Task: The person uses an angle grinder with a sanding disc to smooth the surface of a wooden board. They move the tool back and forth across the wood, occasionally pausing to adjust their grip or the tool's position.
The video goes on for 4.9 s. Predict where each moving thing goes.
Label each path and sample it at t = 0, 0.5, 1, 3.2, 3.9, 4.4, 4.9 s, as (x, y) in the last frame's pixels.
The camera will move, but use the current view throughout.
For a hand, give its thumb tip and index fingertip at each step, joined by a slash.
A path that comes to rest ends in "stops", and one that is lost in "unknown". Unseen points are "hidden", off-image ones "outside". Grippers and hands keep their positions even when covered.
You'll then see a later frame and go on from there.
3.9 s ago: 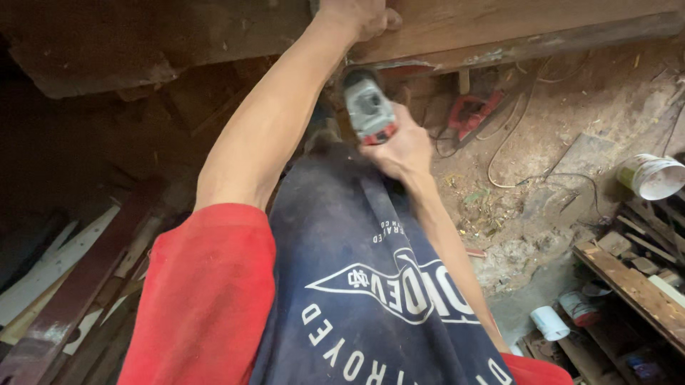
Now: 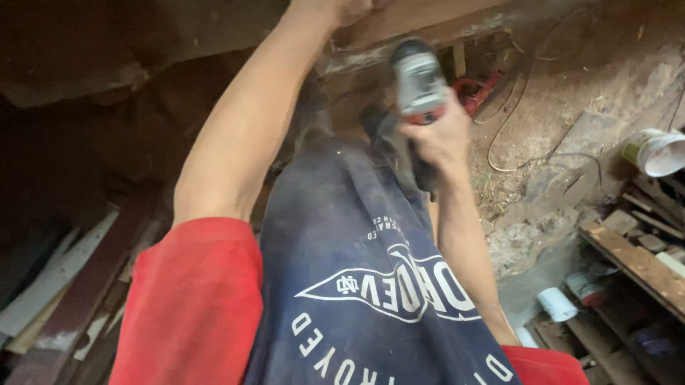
grey and red angle grinder: (424, 112) (377, 123) (377, 118) (387, 108) (424, 94) (515, 79) (436, 94)
right hand: (399, 128)/(423, 92) (371, 134)/(390, 88) (371, 139)/(392, 93) (373, 132)/(397, 91) (404, 119)/(430, 80) (487, 96)/(513, 68) (422, 116)/(443, 80)

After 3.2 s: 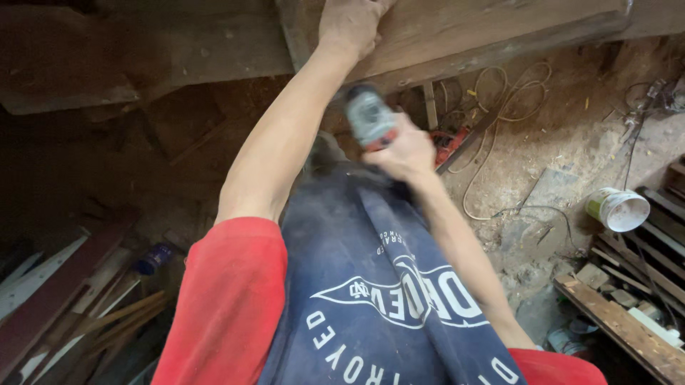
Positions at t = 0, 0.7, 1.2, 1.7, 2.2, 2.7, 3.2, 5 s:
grey and red angle grinder: (378, 136) (410, 126) (486, 118) (421, 127) (380, 132) (485, 109) (619, 88) (423, 163)
rectangular raised wooden panel: hidden (448, 27) (444, 22) (452, 20) (460, 19) (454, 1) outside (395, 79)
right hand: (365, 156)/(387, 122) (393, 147)/(415, 116) (465, 131)/(484, 110) (409, 145)/(426, 116) (368, 154)/(387, 118) (469, 125)/(492, 104) (612, 78)/(623, 66) (419, 184)/(424, 149)

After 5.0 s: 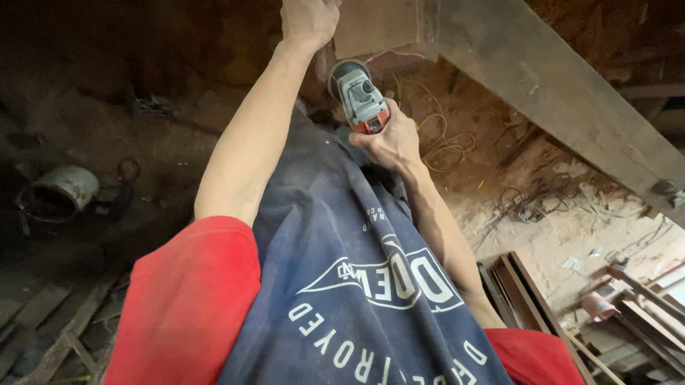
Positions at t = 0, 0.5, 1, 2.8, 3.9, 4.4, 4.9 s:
grey and red angle grinder: (370, 119) (415, 111) (403, 114) (382, 118) (370, 117) (403, 116) (386, 124)
rectangular raised wooden panel: (380, 21) (381, 24) (393, 15) (389, 15) (381, 7) (383, 15) (388, 21)
left hand: outside outside/(327, 9) outside outside outside outside/(322, 3) outside/(320, 1)
right hand: (357, 139)/(377, 106) (391, 123)/(405, 99) (385, 129)/(404, 103) (363, 133)/(387, 101) (354, 131)/(377, 99) (381, 123)/(401, 100) (367, 137)/(389, 104)

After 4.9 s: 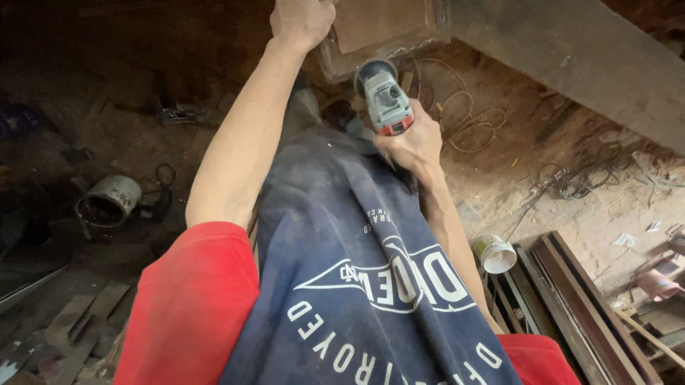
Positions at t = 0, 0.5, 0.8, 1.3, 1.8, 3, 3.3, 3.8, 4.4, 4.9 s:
grey and red angle grinder: (394, 122) (440, 105) (432, 102) (452, 95) (419, 98) (503, 118) (502, 86) (470, 48) (549, 106) (558, 89)
rectangular raised wooden panel: (383, 21) (375, 19) (371, 6) outside outside (478, 39) stops
left hand: outside outside outside outside outside (450, 92)/(433, 42) (436, 64)/(439, 35) (495, 28)/(509, 7) (572, 105)/(586, 90) (580, 76)/(595, 61)
right hand: (375, 137)/(396, 101) (419, 112)/(436, 92) (409, 115)/(425, 86) (431, 104)/(450, 84) (406, 117)/(426, 82) (500, 107)/(513, 95) (491, 74)/(508, 60) (463, 35)/(473, 27) (551, 93)/(558, 84) (563, 72)/(569, 61)

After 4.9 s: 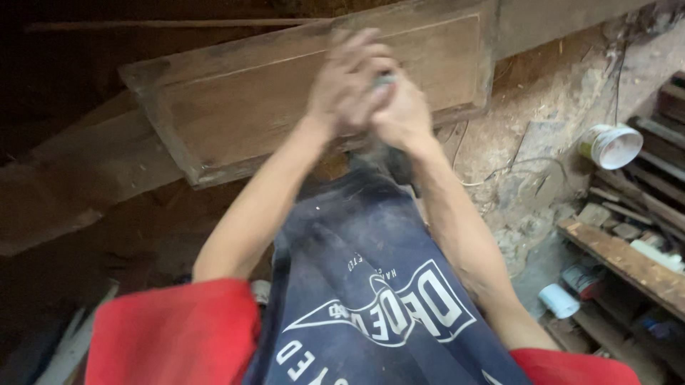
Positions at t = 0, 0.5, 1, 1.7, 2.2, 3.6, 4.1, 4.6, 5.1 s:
grey and red angle grinder: (383, 107) (400, 89) (482, 76) (223, 138) (275, 178) (284, 173) (476, 192) (496, 212) (477, 194)
rectangular raised wooden panel: (316, 91) (316, 91) (316, 91) (316, 91) (316, 91) (316, 91) (439, 17) outside (269, 40)
left hand: (386, 91)/(389, 67) (334, 104)/(301, 71) (332, 108)/(295, 76) (196, 204)/(183, 200) (191, 183)/(196, 177) (187, 167)/(205, 172) (356, 147)/(356, 162) (327, 84)/(319, 87) (214, 182)/(218, 177)
right hand: (374, 93)/(380, 69) (383, 101)/(407, 67) (466, 80)/(477, 65) (200, 152)/(203, 118) (258, 202)/(266, 164) (271, 195)/(281, 159) (462, 191)/(470, 170) (488, 209)/(493, 195) (464, 196)/(470, 177)

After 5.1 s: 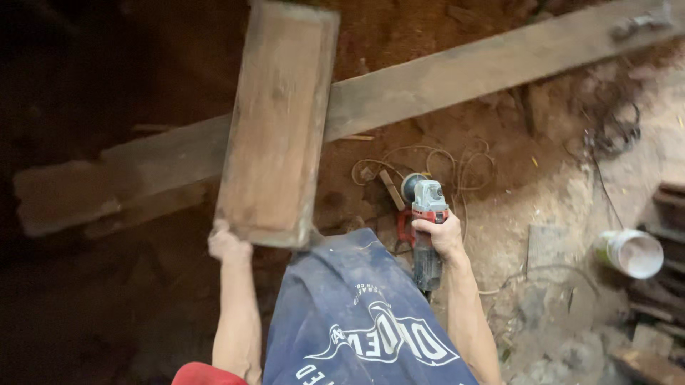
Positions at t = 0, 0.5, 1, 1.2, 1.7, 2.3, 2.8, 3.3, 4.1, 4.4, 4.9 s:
grey and red angle grinder: (428, 225) (351, 229) (314, 239) (334, 229) (325, 232) (384, 229) (352, 204) (395, 220) (386, 254) (395, 266) (409, 267)
rectangular raised wooden panel: (278, 123) (285, 168) (299, 174) (295, 177) (292, 175) (233, 142) (292, 129) (271, 126) (238, 101) (255, 67) (255, 67)
left hand: (224, 217)/(228, 216) (262, 210)/(236, 197) (276, 188)/(247, 174) (276, 191)/(247, 174) (274, 192)/(241, 168) (320, 173)/(288, 160) (269, 158)/(260, 144) (282, 175)/(264, 154) (302, 135)/(309, 119) (324, 181)/(326, 176) (400, 241)/(398, 237)
right hand: (415, 224)/(421, 212) (338, 238)/(346, 217) (304, 255)/(315, 221) (321, 242)/(334, 216) (318, 248)/(329, 214) (370, 233)/(381, 222) (336, 214)/(355, 190) (385, 211)/(392, 203) (401, 255)/(390, 243) (403, 268)/(390, 256) (407, 261)/(405, 262)

